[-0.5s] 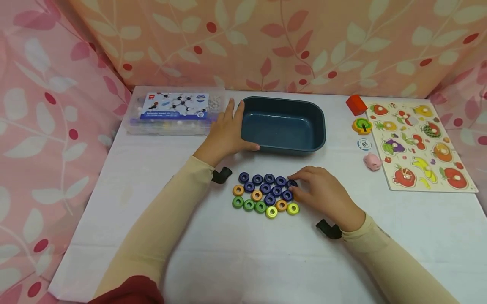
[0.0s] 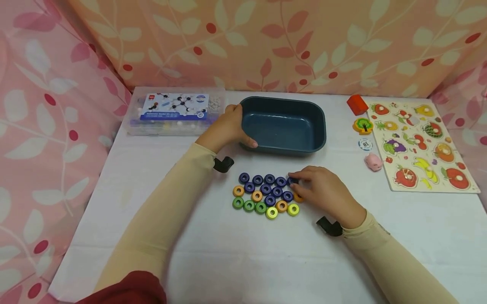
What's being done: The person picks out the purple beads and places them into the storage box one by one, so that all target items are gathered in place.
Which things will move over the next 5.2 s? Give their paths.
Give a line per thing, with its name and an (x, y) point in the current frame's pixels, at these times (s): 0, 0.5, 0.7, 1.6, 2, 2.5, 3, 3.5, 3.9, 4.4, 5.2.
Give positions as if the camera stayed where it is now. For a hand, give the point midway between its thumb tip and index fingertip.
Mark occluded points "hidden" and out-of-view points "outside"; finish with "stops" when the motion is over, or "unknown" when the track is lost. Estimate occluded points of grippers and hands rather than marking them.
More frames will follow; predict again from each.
purple ring bead: (293, 182) (293, 179) (294, 171) (265, 138) (254, 125) stops
purple ring bead: (281, 182) (281, 182) (281, 182) (281, 182) (281, 182) (281, 182) (280, 181) (281, 143) (267, 108) (267, 118) (267, 118)
right hand: (290, 183) (290, 180) (292, 171) (257, 111) (257, 114) (280, 150) (279, 182) (278, 144) (265, 110) (270, 112) (266, 181)

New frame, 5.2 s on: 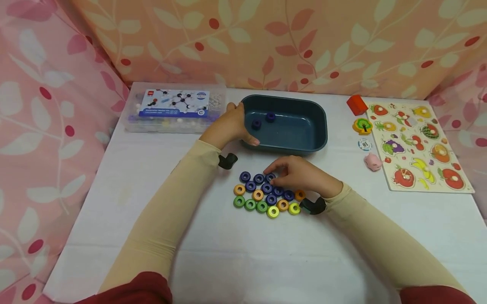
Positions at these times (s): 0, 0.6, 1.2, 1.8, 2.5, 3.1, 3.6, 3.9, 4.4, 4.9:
purple ring bead: (271, 177) (272, 135) (265, 124) (258, 113) stops
purple ring bead: (259, 179) (259, 179) (259, 179) (259, 179) (258, 178) (288, 107) (283, 113) (279, 117) stops
right hand: (268, 180) (269, 136) (254, 105) (266, 138) (255, 178) (283, 109) (286, 111) (282, 134) (245, 175) (241, 177)

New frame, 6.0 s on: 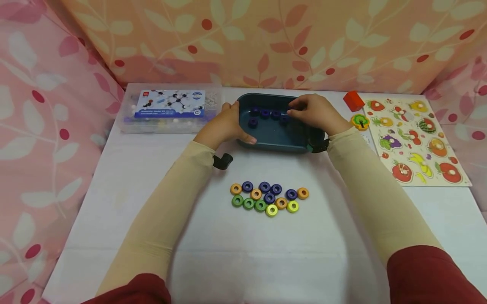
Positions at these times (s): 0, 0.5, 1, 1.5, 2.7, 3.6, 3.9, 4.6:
purple ring bead: (291, 194) (291, 194) (291, 194) (290, 188) (293, 119) stops
purple ring bead: (276, 189) (276, 189) (276, 189) (276, 189) (276, 189) (276, 179) (273, 122) (261, 125)
right hand: (288, 109) (292, 146) (289, 196) (288, 189) (293, 111) (273, 178) (270, 124) (265, 114)

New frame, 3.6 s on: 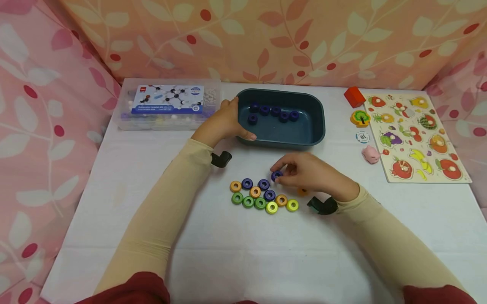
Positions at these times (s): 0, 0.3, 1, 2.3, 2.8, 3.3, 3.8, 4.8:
purple ring bead: (276, 177) (273, 118) (261, 121) stops
purple ring bead: (263, 184) (263, 184) (263, 184) (268, 169) (274, 155) (279, 140) (285, 127) (285, 127)
purple ring bead: (247, 183) (247, 183) (247, 183) (247, 183) (247, 183) (247, 183) (247, 183) (276, 108)
right hand: (273, 176) (271, 121) (265, 110) (264, 170) (271, 103) (273, 111) (249, 179) (273, 110)

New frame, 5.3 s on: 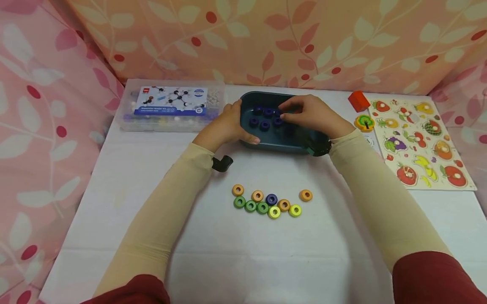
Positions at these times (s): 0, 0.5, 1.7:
purple ring bead: (272, 199) (272, 199) (285, 144)
right hand: (280, 114) (271, 190) (281, 153)

